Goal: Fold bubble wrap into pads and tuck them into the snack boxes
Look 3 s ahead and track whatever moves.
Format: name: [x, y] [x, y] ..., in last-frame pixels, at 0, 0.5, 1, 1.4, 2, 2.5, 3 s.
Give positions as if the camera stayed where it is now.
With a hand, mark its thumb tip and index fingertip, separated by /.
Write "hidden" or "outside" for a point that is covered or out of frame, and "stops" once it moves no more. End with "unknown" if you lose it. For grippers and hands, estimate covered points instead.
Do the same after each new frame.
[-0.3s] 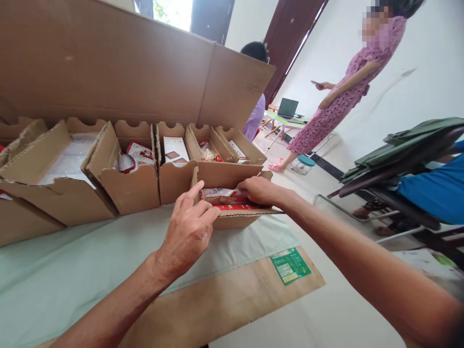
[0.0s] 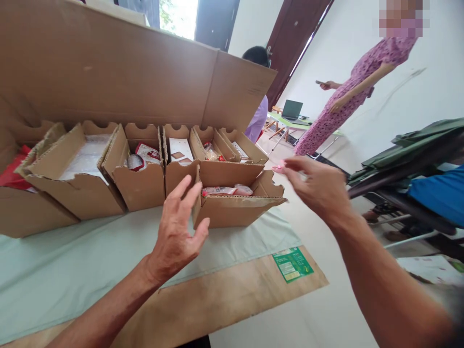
open cardboard box with red snack packets: [236, 196] [237, 199] [186, 224] [149, 238] [162, 238] [161, 238] [167, 234]
folded bubble wrap pad: [243, 190] [243, 190] [243, 190] [243, 190] [243, 190] [189, 221] [182, 217]
left hand: [202, 215]/[202, 185] [218, 223]/[195, 185] [154, 268]/[137, 228] [106, 288]/[105, 259] [113, 295]/[107, 264] [115, 292]/[95, 259] [111, 301]/[101, 270]
right hand: [285, 173]/[278, 169] [250, 222]/[252, 208] [208, 257]/[217, 231] [182, 269]/[193, 242] [218, 221]/[215, 210] [181, 223]/[178, 223] [193, 263]/[197, 251]

